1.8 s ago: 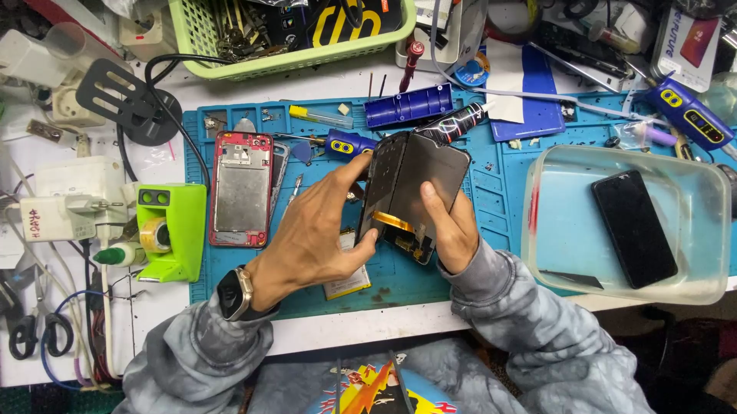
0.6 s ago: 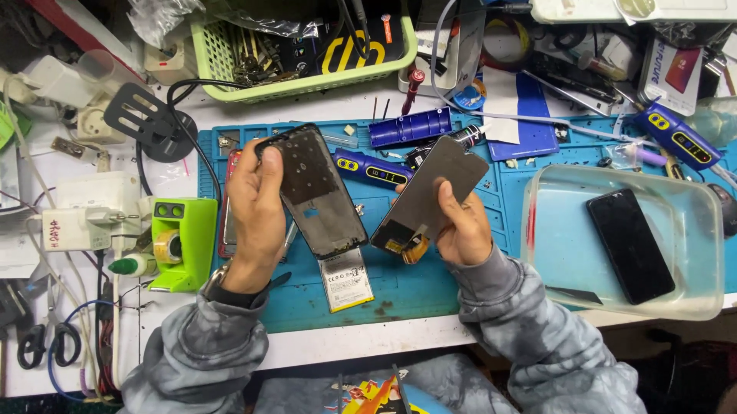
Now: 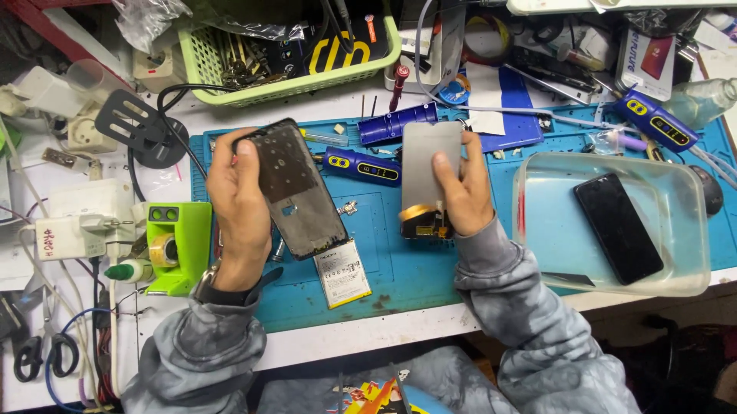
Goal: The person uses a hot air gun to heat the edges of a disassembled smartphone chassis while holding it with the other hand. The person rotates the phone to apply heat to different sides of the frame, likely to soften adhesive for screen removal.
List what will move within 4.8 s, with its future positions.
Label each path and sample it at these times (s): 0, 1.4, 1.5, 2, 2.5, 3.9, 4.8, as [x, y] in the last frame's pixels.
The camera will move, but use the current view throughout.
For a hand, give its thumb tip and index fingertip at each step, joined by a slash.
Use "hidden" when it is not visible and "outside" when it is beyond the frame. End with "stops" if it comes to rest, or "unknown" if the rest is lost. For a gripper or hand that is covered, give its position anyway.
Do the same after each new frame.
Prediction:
black and grey phone chassis frame: [294, 190] [409, 192] [414, 186] [398, 186] [399, 192] [418, 187] [514, 242]
silver-backed display panel with flex cable: [431, 179] [451, 169] stops
blue rotary tool with yellow buttons: [362, 167] [362, 167] [362, 167] [351, 162] [349, 164] [358, 152] [358, 152]
left hand: [238, 145]/[257, 137] [334, 180]/[337, 154] [341, 190]/[342, 149] [356, 189]/[362, 155] [355, 197]/[364, 162] [362, 195]/[375, 174] [421, 248]/[426, 240]
right hand: [437, 156]/[443, 136] [410, 203]/[401, 181] [415, 193]/[409, 165] [396, 189]/[395, 164] [394, 194]/[395, 169] [417, 188]/[406, 161] [510, 253]/[500, 215]

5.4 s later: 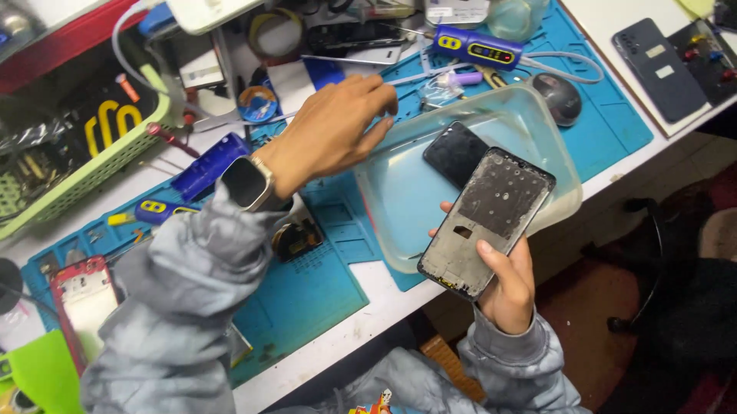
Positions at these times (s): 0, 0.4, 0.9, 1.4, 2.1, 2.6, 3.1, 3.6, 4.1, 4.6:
black and grey phone chassis frame: [486, 223] [503, 215] [499, 217] [497, 249] [416, 317] [369, 324] [333, 299] [268, 276] [222, 255] [224, 240]
blue rotary tool with grey cord: [478, 49] [478, 49] [481, 46] [322, 120] hidden hidden outside [81, 387] [125, 363] [143, 362]
left hand: [391, 121]/[387, 114] [455, 63]/[466, 23] [453, 50]/[464, 15] [261, 107]/[295, 98] unknown
right hand: [482, 243]/[477, 195] [502, 234]/[501, 187] [496, 236]/[494, 189] [480, 283]/[476, 227] [394, 356]/[391, 288] [356, 360]/[346, 298] [322, 334]/[312, 277] [264, 302]/[253, 257] [225, 266]/[205, 246] [256, 220]/[198, 241]

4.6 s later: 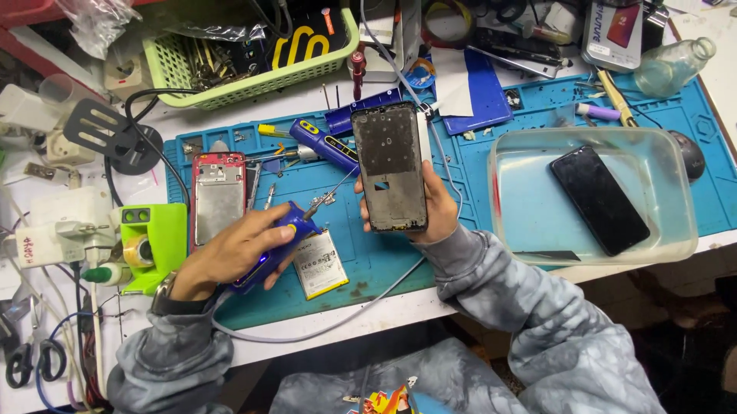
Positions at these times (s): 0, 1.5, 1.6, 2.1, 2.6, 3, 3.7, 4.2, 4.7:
black and grey phone chassis frame: [390, 168] [375, 177] [375, 176] [373, 176] [374, 178] [374, 180] [375, 181] [379, 183] [368, 184]
blue rotary tool with grey cord: [273, 247] [277, 259] [277, 258] [273, 256] [264, 253] [262, 249] [258, 248] [250, 247] [242, 244]
left hand: [285, 232]/[308, 233] [302, 252]/[312, 233] [299, 247]/[309, 232] [298, 239]/[302, 244] [290, 235]/[296, 244] [285, 233]/[292, 239] [279, 233]/[284, 240] [271, 232]/[278, 238] [260, 231]/[275, 224]
right hand: [427, 160]/[367, 160] [399, 182]/[357, 167] [398, 180]/[355, 166] [398, 178]/[355, 167] [399, 177]/[355, 169] [398, 180]/[354, 170] [402, 179]/[354, 173] [410, 171]/[352, 175] [405, 165]/[348, 192]

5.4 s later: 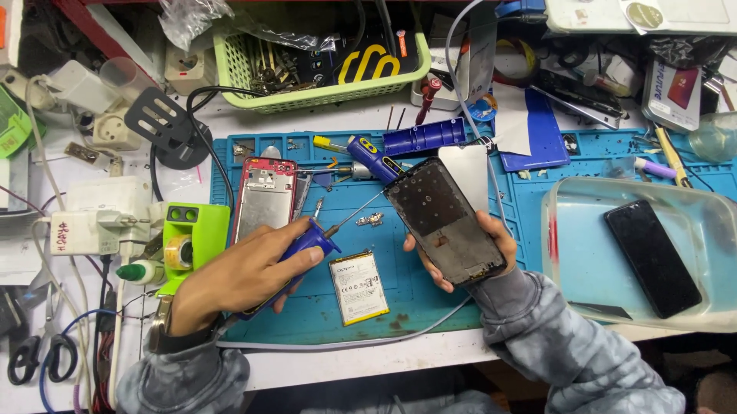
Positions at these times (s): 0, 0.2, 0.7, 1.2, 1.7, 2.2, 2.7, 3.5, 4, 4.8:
black and grey phone chassis frame: [444, 222] [446, 226] [442, 243] [435, 249] [431, 254] [431, 261] [430, 255] stops
left hand: [315, 252]/[321, 236] [313, 258]/[321, 235] [315, 271]/[326, 250] [313, 272]/[325, 251] [313, 271]/[323, 250] [317, 275]/[320, 269] [316, 265]/[309, 269] [324, 261]/[318, 226] [326, 270]/[330, 268] [325, 266]/[326, 249]
right hand: [487, 197]/[414, 223] [482, 194]/[414, 228] [480, 200]/[415, 241] [463, 215]/[407, 253] [456, 226]/[404, 255] [452, 237]/[399, 267] [450, 228]/[402, 271] stops

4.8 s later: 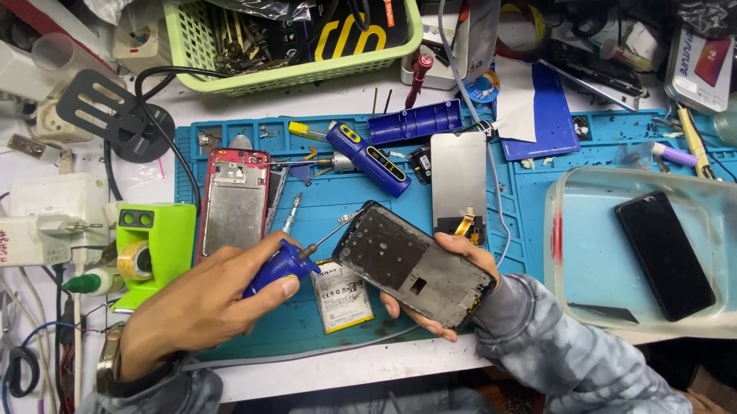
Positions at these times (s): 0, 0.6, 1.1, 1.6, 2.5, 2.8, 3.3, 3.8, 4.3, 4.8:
black and grey phone chassis frame: [415, 266] [415, 267] [413, 265] [415, 265] [408, 271] [410, 269] [410, 266] [412, 282] [399, 242] [420, 236]
blue rotary tool with grey cord: [274, 275] [273, 277] [278, 276] [274, 259] [303, 290] [305, 290] [302, 286] [279, 249] [273, 249] [326, 272]
left hand: [295, 283]/[300, 259] [297, 286]/[302, 264] [300, 286]/[306, 252] [297, 266]/[292, 260] [325, 301]/[319, 283] [327, 299]/[317, 284] [325, 295]/[318, 281] [304, 258]/[301, 226] [312, 250]/[294, 222] [360, 286]/[354, 254]
right hand: [437, 233]/[383, 286] [436, 237]/[388, 294] [438, 238]/[382, 287] [438, 233]/[386, 291] [428, 241]/[376, 294] [431, 236]/[387, 305] [428, 233]/[386, 296] [430, 244]/[362, 284] [412, 310]/[380, 250] [435, 326]/[381, 231]

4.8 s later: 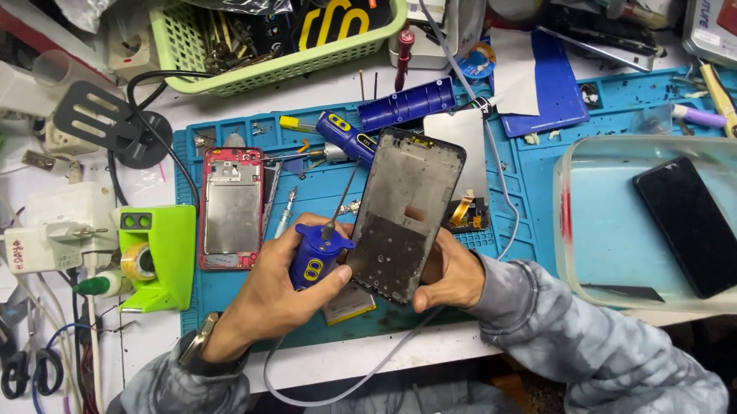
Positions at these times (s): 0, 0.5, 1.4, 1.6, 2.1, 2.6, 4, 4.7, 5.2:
black and grey phone chassis frame: [404, 215] [453, 152] [431, 142] [454, 152] [460, 179] [455, 184] [459, 186] [445, 195] [455, 184]
left hand: [349, 271]/[342, 239] [327, 267]/[336, 246] [331, 276]/[334, 257] [331, 272]/[334, 253] [330, 273]/[333, 253] [336, 271]/[339, 248] [340, 270]/[341, 239] stops
right hand: [421, 305]/[368, 214] [478, 227]/[423, 169] [449, 223]/[416, 173] [442, 231]/[417, 168] [435, 245]/[422, 168] [434, 249]/[419, 170] [435, 258]/[417, 173] [423, 266]/[408, 181] [436, 251]/[421, 170]

